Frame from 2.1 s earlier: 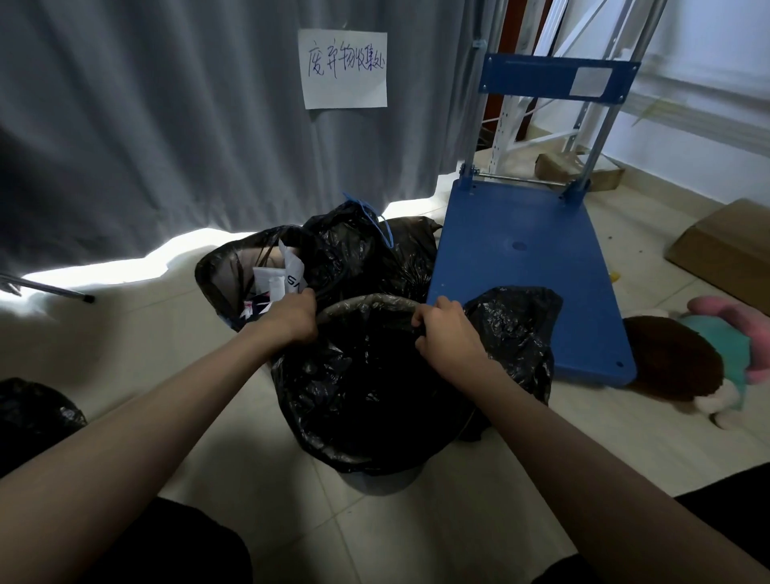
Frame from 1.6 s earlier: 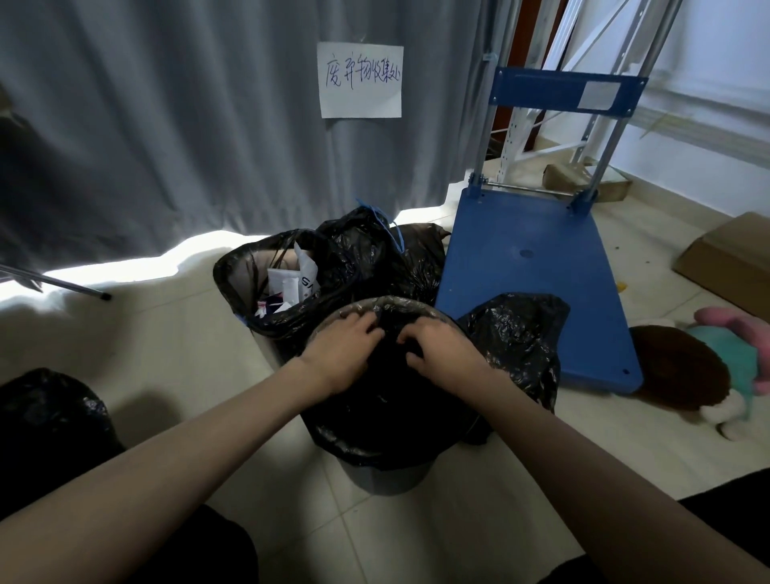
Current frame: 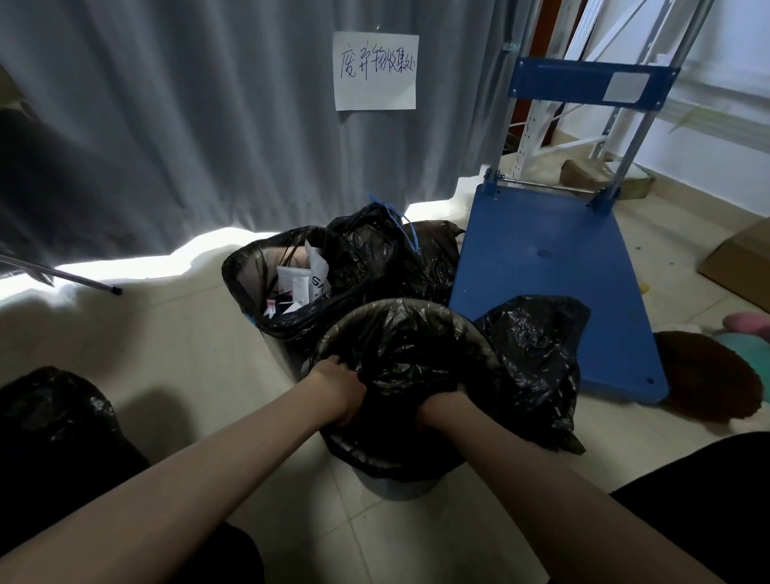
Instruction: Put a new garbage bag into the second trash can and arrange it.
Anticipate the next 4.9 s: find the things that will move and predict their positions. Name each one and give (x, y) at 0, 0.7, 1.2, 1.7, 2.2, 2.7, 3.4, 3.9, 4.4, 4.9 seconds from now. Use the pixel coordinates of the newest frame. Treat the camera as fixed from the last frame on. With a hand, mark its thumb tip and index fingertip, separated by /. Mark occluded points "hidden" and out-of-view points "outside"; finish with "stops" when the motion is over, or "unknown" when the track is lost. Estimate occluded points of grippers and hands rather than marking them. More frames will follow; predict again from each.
left hand: (353, 403)/(351, 386) (353, 383)/(352, 379) (373, 416)/(365, 377) (413, 425)/(395, 431) (397, 456)/(376, 432) (373, 469)/(372, 450) (328, 442)/(316, 424) (293, 435)/(295, 426) (301, 445)/(286, 429) (330, 447)/(342, 418)
right hand: (411, 422)/(413, 388) (393, 410)/(398, 389) (418, 395)/(420, 363) (410, 426)/(439, 423) (406, 430)/(437, 426) (432, 480)/(433, 454) (379, 468)/(411, 452) (358, 465)/(378, 450) (363, 464)/(380, 453) (485, 374)/(482, 354)

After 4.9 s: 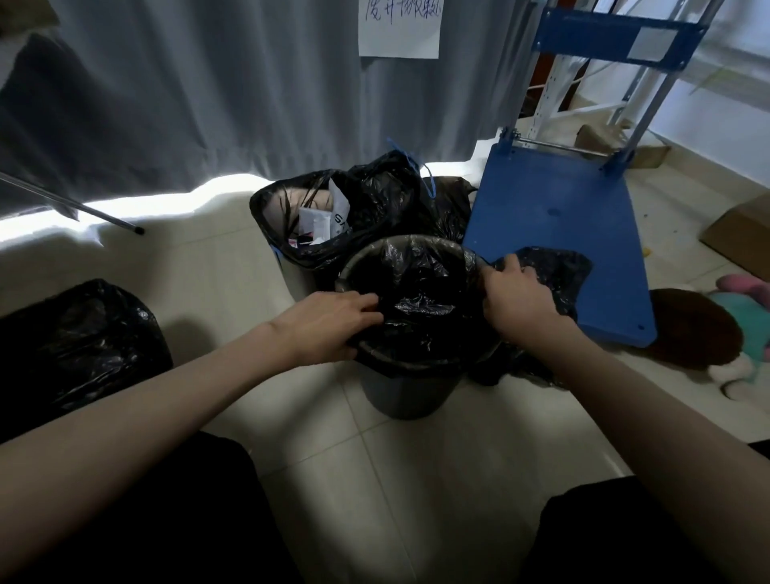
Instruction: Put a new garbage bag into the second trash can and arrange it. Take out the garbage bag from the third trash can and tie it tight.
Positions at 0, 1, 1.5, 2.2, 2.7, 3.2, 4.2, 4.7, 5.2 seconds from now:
round gray trash can: (415, 329) (249, 350) (210, 308) (192, 272) (189, 264) stops
empty black garbage bag: (417, 300) (237, 315) (196, 274) (175, 241) stops
rectangular dark trash can: (312, 234) (312, 234) (312, 234) (312, 234) (325, 241) (351, 274) (408, 339) stops
black drawstring bag with paper waste: (310, 218) (310, 218) (310, 218) (310, 218) (319, 215) (344, 250) (411, 316) stops
left hand: (355, 352)/(366, 328) (278, 386)/(280, 340) (235, 309)/(226, 277) (255, 259)/(251, 239) (308, 250)/(318, 243) (379, 288)/(379, 276) (352, 283)/(348, 268) (363, 255)/(364, 244) (400, 254)/(408, 234)
right hand: (494, 298)/(492, 282) (319, 352)/(307, 318) (280, 309)/(260, 276) (290, 279)/(276, 268) (368, 280)/(359, 274) (396, 256)/(412, 244) (465, 312)/(492, 305) (480, 264)/(484, 264) (466, 289)/(469, 290)

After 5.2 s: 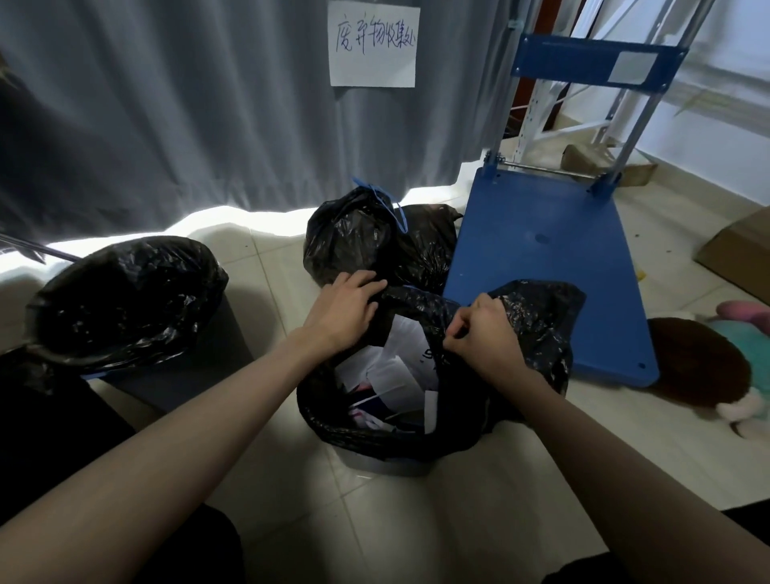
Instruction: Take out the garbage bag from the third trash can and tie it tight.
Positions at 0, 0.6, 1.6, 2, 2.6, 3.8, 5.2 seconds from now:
left hand: (375, 301)/(384, 278) (382, 337)/(380, 332) (389, 277)/(397, 275) (368, 287)/(375, 285) (345, 299)/(350, 294) (373, 309)/(369, 301) (331, 264)/(338, 251)
right hand: (449, 338)/(452, 340) (448, 317)/(453, 311) (465, 312)/(463, 308) (436, 294)/(445, 291) (421, 281)/(414, 285) (428, 301)/(419, 294) (475, 302)/(477, 299)

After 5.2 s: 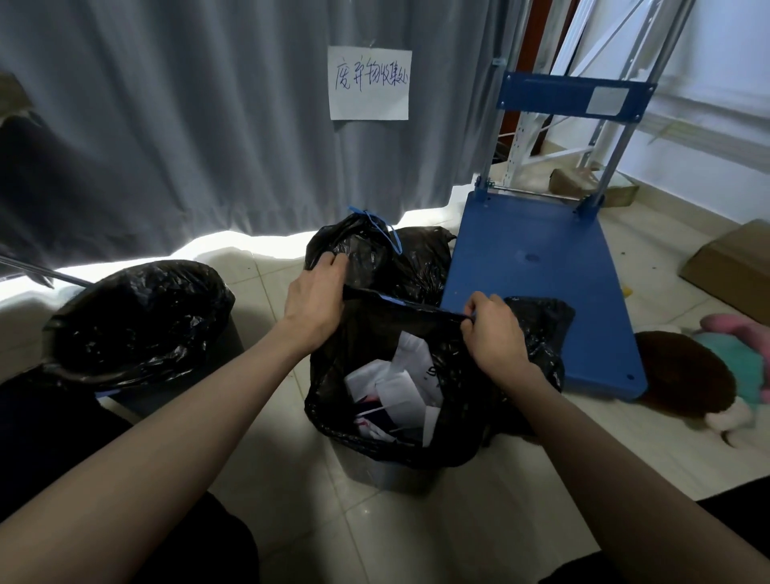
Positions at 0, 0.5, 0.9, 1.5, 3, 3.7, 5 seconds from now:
left hand: (333, 284)/(339, 272) (410, 375)/(396, 363) (426, 439)/(424, 444) (438, 431)/(424, 415) (346, 414)/(346, 416) (341, 426)/(340, 420) (304, 350)/(293, 350)
right hand: (468, 318)/(469, 315) (463, 374)/(492, 357) (488, 366)/(503, 343) (476, 354)/(468, 337) (437, 436)/(457, 436) (396, 423)/(415, 439) (382, 432)/(393, 426)

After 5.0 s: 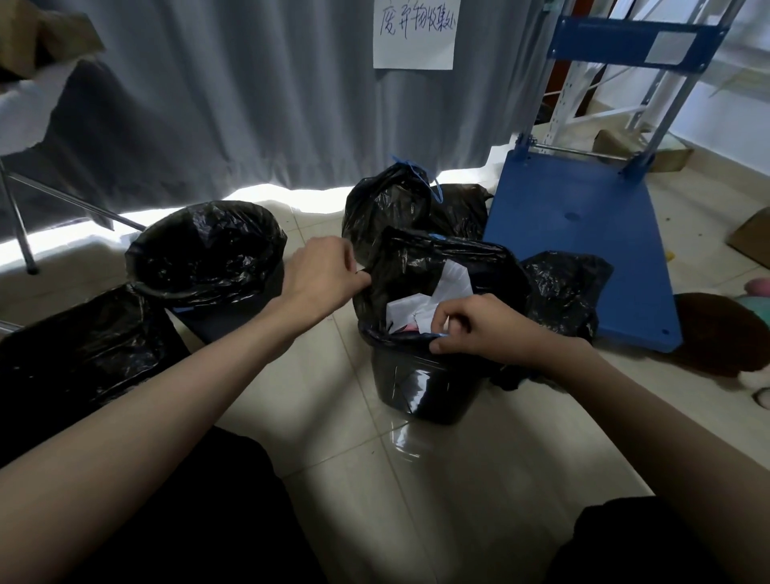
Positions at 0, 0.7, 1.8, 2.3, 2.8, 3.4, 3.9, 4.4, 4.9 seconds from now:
left hand: (360, 274)/(351, 273) (444, 318)/(441, 310) (428, 320)/(419, 315) (450, 310)/(442, 288) (438, 243)/(439, 259) (399, 194)/(412, 219) (417, 248)/(416, 236) (430, 236)/(427, 234) (421, 238)/(417, 235)
right hand: (431, 347)/(441, 342) (456, 327)/(466, 324) (457, 288)/(467, 303) (458, 262)/(455, 265) (452, 337)/(470, 332) (454, 307)/(455, 300) (435, 246)/(428, 235) (434, 238)/(437, 235) (453, 199)/(450, 202)

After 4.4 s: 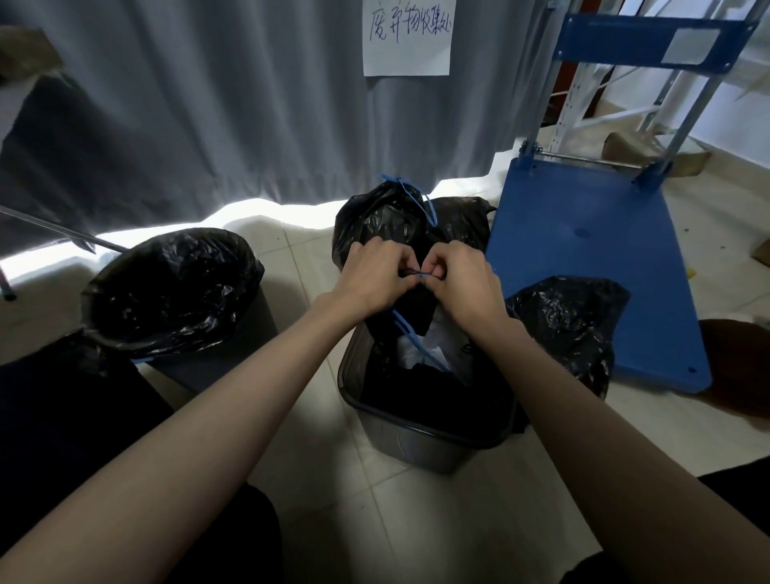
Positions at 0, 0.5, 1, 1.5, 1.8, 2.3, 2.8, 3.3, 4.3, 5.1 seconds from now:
left hand: (420, 274)/(417, 271) (409, 276)/(404, 274) (442, 253)/(432, 248) (426, 214)/(421, 217) (452, 231)/(449, 224) (407, 283)/(402, 285) (446, 325)/(424, 311) (448, 262)/(442, 267) (425, 190)/(430, 197) (428, 209)/(420, 195)
right hand: (424, 276)/(428, 273) (444, 236)/(441, 240) (440, 228)/(445, 243) (447, 306)/(454, 303) (417, 262)/(418, 266) (426, 254)/(420, 264) (437, 245)/(435, 252) (460, 227)/(441, 239) (430, 273)/(433, 265) (417, 271)/(413, 279)

